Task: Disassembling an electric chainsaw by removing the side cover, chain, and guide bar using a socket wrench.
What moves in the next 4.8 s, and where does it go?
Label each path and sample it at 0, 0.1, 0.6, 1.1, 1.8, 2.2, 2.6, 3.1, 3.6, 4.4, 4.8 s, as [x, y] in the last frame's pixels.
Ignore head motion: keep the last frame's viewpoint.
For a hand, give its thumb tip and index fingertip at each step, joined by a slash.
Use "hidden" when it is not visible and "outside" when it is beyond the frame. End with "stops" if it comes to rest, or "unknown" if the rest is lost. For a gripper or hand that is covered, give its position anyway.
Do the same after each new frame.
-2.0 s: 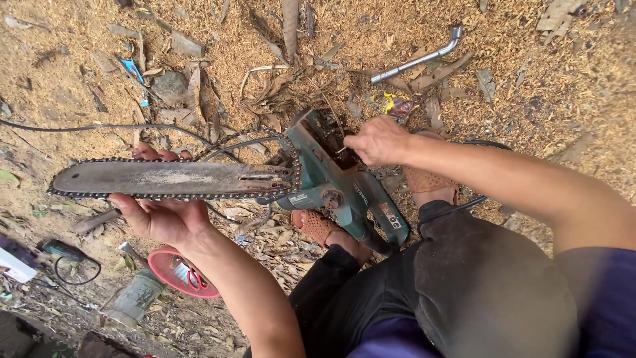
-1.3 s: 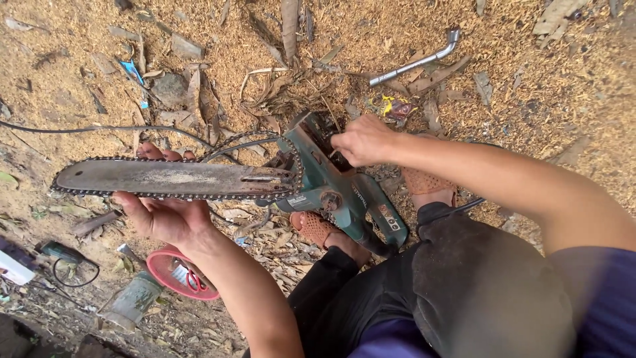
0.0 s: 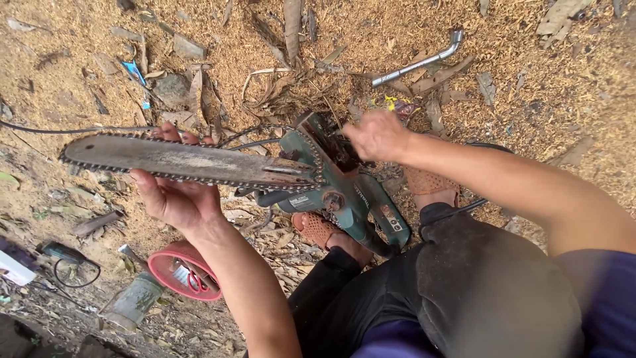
guide bar with saw chain: [191, 163] [198, 155] [266, 73] [286, 76] [286, 72] [281, 67] [281, 67] [276, 64] [274, 62] [274, 64] [266, 61]
left hand: [137, 171]/[150, 133] [145, 155]/[160, 118] [248, 62]/[244, 29] [276, 62]/[272, 40] [275, 56]/[272, 34] [271, 56]/[267, 29] [271, 56]/[269, 29] [267, 52]/[269, 31] [265, 54]/[266, 27] [268, 57]/[265, 42] [271, 70]/[262, 34]
right hand: [356, 126]/[354, 134] [362, 111]/[338, 106] [375, 156]/[366, 154] [383, 183]/[358, 169] [375, 189]/[352, 171] [378, 195]/[351, 172] [360, 157]/[343, 139] [357, 155]/[341, 144] [356, 156]/[339, 141] [362, 167]/[338, 144] [366, 159]/[339, 145]

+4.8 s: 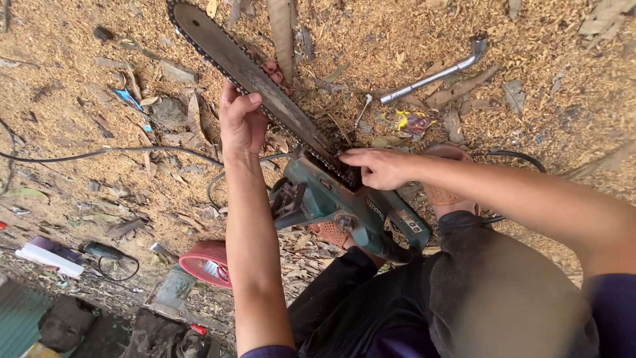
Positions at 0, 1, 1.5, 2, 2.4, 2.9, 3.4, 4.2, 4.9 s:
left hand: [261, 101]/[249, 62] [258, 115]/[245, 70] [262, 102]/[260, 105] [258, 102]/[258, 104] [252, 99]/[251, 115] [285, 108]/[277, 123] [279, 115]/[272, 132] [280, 119]/[274, 137] [276, 119]/[274, 138]
right hand: [372, 176]/[343, 160] [367, 169]/[341, 161] [364, 178]/[342, 157] [369, 166]/[343, 156] [363, 166]/[342, 153] [365, 168]/[340, 152] [366, 168]/[337, 152] [368, 174]/[342, 152] [373, 173]/[341, 150]

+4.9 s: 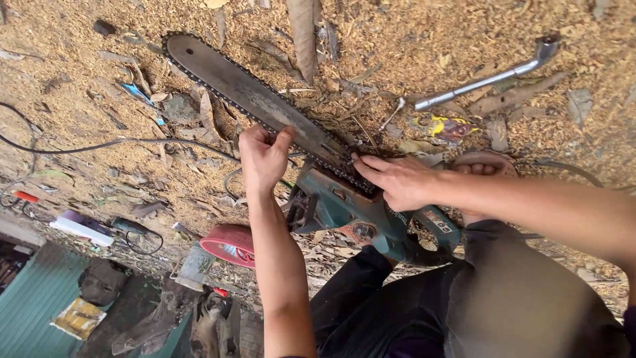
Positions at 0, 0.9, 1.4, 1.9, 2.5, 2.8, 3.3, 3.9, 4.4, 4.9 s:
guide bar with saw chain: [260, 102] [259, 107] [253, 104] [254, 98] [262, 100] [261, 107] [262, 105] [265, 106] [301, 101] [292, 108]
left hand: [286, 130]/[284, 152] [287, 134]/[281, 160] [284, 129]/[278, 158] [283, 130]/[278, 153] [281, 121]/[278, 148] [279, 127]/[276, 154] [279, 126]/[273, 153] [276, 112]/[279, 137] [297, 98]/[296, 123] [289, 107]/[292, 126]
right hand: [393, 186]/[357, 157] [389, 190]/[354, 162] stops

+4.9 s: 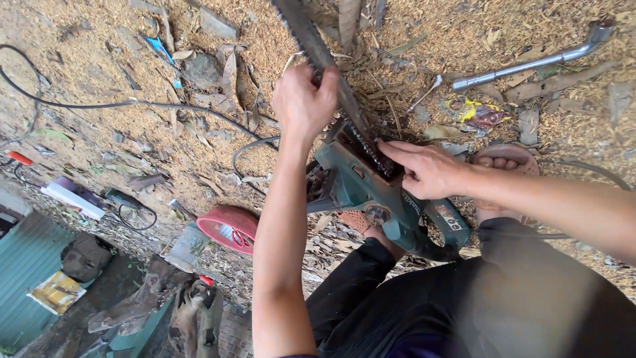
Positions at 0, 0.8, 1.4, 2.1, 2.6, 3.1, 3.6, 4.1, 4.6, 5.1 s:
guide bar with saw chain: [328, 75] [301, 77] [295, 75] [294, 73] [296, 76] [300, 72] [296, 78] stops
left hand: [327, 72]/[327, 91] [313, 89]/[305, 116] [311, 86]/[306, 116] [309, 88]/[310, 116] [309, 86]/[305, 117] [311, 86]/[314, 115] [307, 86]/[306, 118] [307, 84]/[306, 117] [310, 87]/[307, 115] [315, 87]/[301, 119]
right hand: [411, 177]/[382, 142] [406, 177]/[380, 147] [386, 155]/[389, 152] [387, 152]/[391, 150] [393, 153]/[389, 151] [400, 201]/[364, 169] [404, 208]/[367, 173] [398, 206]/[361, 169] [413, 171]/[387, 147] [403, 174]/[379, 153]

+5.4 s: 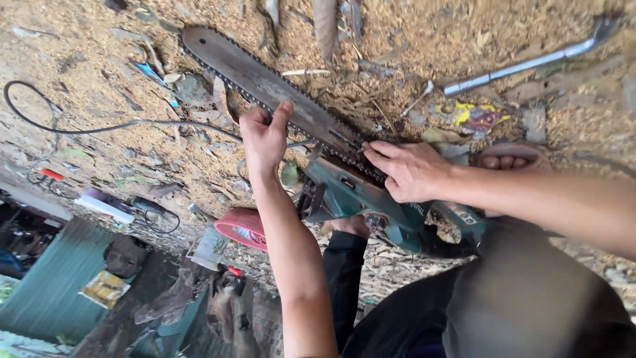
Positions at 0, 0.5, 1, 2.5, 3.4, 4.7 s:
guide bar with saw chain: [278, 97] [276, 99] [274, 94] [262, 93] [255, 93] [254, 95]
left hand: [281, 102]/[281, 132] [282, 105]/[283, 129] [285, 100]/[285, 122] [275, 99]/[275, 122] [267, 100]/[268, 127] [268, 101]/[267, 129]
right hand: [395, 174]/[368, 151] [391, 172]/[369, 154] [387, 170]/[367, 151] [337, 175]/[311, 163] [327, 173]/[316, 165] [310, 172]/[306, 166]

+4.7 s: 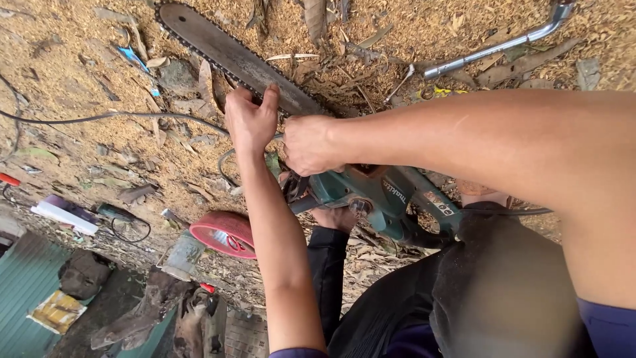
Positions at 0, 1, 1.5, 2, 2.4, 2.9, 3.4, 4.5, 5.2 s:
guide bar with saw chain: [253, 76] [238, 87] [272, 89] [295, 83] [280, 112] stops
green electric chainsaw body: [364, 192] [359, 198] [359, 198] [359, 198] [359, 198] [354, 196] [350, 200] [350, 198] [365, 187]
dark chainsaw side cover: hidden outside hidden outside [385, 126] [361, 140] [383, 122] [365, 135] [355, 134]
left hand: [266, 86]/[264, 114] [238, 90]/[231, 115] [269, 85]/[265, 112] [302, 80]/[298, 96] [320, 162]/[303, 161] [329, 172]/[318, 175] [324, 178]/[316, 182] [319, 183]/[312, 189] [319, 185]/[310, 192]
right hand: [305, 159]/[300, 153] [472, 102]/[455, 81] outside [620, 102]/outside [414, 147]/[406, 115] [396, 147]/[387, 125] [406, 142]/[409, 111] [387, 166]/[384, 127] [370, 148]/[364, 133]

